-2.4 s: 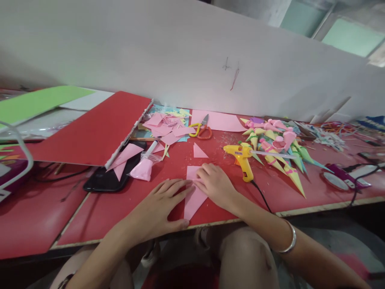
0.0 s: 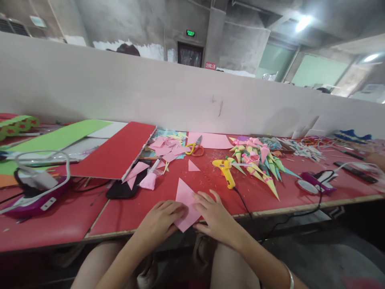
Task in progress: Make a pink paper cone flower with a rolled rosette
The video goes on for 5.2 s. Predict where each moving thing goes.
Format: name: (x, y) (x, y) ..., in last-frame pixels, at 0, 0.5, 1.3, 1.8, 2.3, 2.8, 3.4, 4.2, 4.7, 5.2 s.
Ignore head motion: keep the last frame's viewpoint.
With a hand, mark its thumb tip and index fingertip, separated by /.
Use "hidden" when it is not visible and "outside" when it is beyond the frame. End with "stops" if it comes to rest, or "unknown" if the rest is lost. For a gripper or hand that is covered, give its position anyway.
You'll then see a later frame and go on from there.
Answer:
left hand: (175, 220)/(188, 214) (176, 217)/(180, 217) (173, 211)/(167, 217) (164, 220)/(187, 212) (137, 234)/(171, 218) (145, 233)/(171, 220) (153, 231)/(171, 221) (153, 229)/(171, 216) (154, 228)/(172, 214) (157, 230)/(171, 211)
right hand: (192, 229)/(189, 210) (194, 215)/(190, 213) (191, 205)/(201, 207) (191, 205)/(199, 206) (193, 209)/(184, 202) (193, 224)/(188, 210) (198, 221)/(197, 206) stops

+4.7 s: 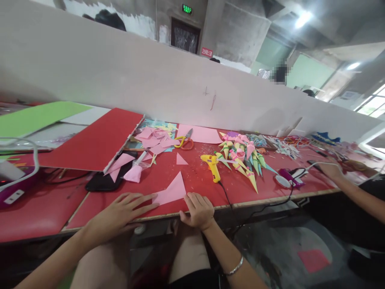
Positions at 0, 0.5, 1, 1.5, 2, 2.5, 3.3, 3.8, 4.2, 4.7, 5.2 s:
pink folded paper sheet: (174, 190) (174, 191) (161, 198) (158, 193) (160, 185) (165, 180) (159, 190) (165, 195) (165, 199) (165, 200) (164, 195)
left hand: (139, 219)/(157, 206) (141, 221)/(157, 204) (149, 215)/(153, 217) (156, 194)/(154, 205) (137, 192)/(141, 200) (161, 214)/(174, 212) (157, 189)/(158, 197) (158, 186)/(163, 171) (163, 178)/(159, 192) (163, 178)/(156, 192) (156, 176)/(154, 184)
right hand: (181, 211)/(183, 196) (183, 211)/(184, 198) (180, 209)/(176, 199) (162, 192)/(160, 194) (184, 176)/(182, 179) (170, 192)/(170, 183) (169, 188)/(172, 185) (170, 184)/(168, 191) (173, 181)/(174, 191) (175, 183)/(177, 197) (173, 187)/(172, 197)

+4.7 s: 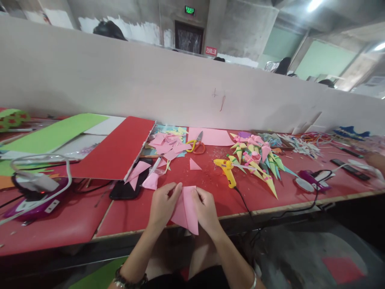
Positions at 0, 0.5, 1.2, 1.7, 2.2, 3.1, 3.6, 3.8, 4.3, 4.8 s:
pink folded paper sheet: (185, 209) (184, 203) (179, 193) (179, 194) (181, 198) (166, 192) (173, 186) (173, 186) (175, 188) (178, 193)
pink rectangular paper strip: hidden hidden hidden hidden hidden (211, 191) (190, 191) (181, 181) (171, 144) (174, 147)
left hand: (181, 185)/(175, 199) (173, 182)/(171, 190) (173, 187)/(166, 205) (172, 187)/(164, 205) (178, 192)/(175, 203) (165, 187)/(163, 199) (184, 199)/(182, 201) (179, 191)/(171, 200) (172, 148)/(171, 145) (171, 202)/(177, 182)
right hand: (193, 189)/(196, 203) (190, 193)/(190, 202) (195, 185)/(200, 200) (197, 186)/(201, 200) (194, 187)/(200, 201) (214, 180)/(220, 195) (193, 180)/(196, 194) (186, 186)/(185, 183) (172, 197)/(180, 180) (185, 185)/(180, 186)

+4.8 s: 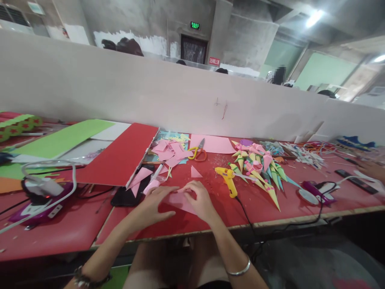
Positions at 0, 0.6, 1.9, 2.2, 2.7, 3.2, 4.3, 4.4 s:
pink folded paper sheet: (180, 201) (204, 218) (192, 217) (191, 209) (191, 207) (191, 207) stops
left hand: (172, 210)/(179, 190) (183, 222)/(189, 221) (175, 227)/(182, 226) (180, 219)/(180, 220) (179, 211)/(175, 218) (179, 209)/(175, 216) (174, 218)/(185, 206) (174, 219)/(184, 206)
right hand: (187, 193)/(182, 194) (213, 209)/(209, 211) (206, 229)/(199, 223) (203, 214)/(201, 221) (202, 206)/(204, 213) (203, 205)/(205, 212) (181, 229)/(175, 219) (185, 227)/(179, 219)

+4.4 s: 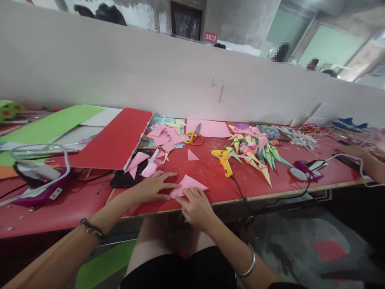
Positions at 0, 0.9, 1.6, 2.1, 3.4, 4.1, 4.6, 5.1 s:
pink folded paper sheet: (189, 185) (189, 185) (185, 193) (192, 196) (185, 203) (171, 192) (181, 188) (188, 194)
left hand: (171, 198)/(181, 187) (190, 216)/(196, 193) (170, 211)/(173, 207) (171, 203)/(171, 212) (158, 189)/(156, 199) (166, 185)/(164, 194) (181, 182)/(179, 190) (182, 195)/(184, 190)
right hand: (182, 204)/(176, 197) (214, 199)/(205, 192) (197, 203)/(190, 193) (181, 200)/(180, 206) (194, 194)/(202, 204) (204, 184)/(201, 184) (183, 205)/(182, 186) (198, 184)/(197, 184)

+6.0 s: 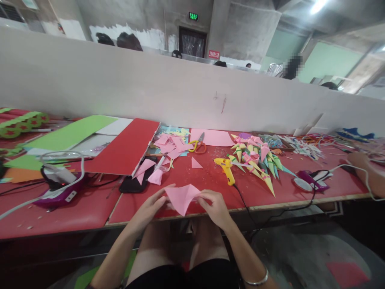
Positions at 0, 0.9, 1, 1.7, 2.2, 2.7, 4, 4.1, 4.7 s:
pink folded paper sheet: (182, 197) (182, 180) (183, 179) (189, 183) (185, 186) (181, 185) (184, 189) stops
left hand: (167, 196)/(174, 186) (181, 188)/(181, 195) (182, 187)/(182, 193) (186, 189)/(186, 188) (188, 193)/(187, 187) (185, 189)/(184, 189) stops
right hand: (197, 199)/(192, 202) (192, 187)/(194, 180) (191, 187)/(191, 183) (187, 190)/(185, 189) (184, 195)/(179, 190) (187, 189)/(183, 188) (190, 188)/(190, 191) (190, 188)/(191, 191) (192, 189)/(197, 186)

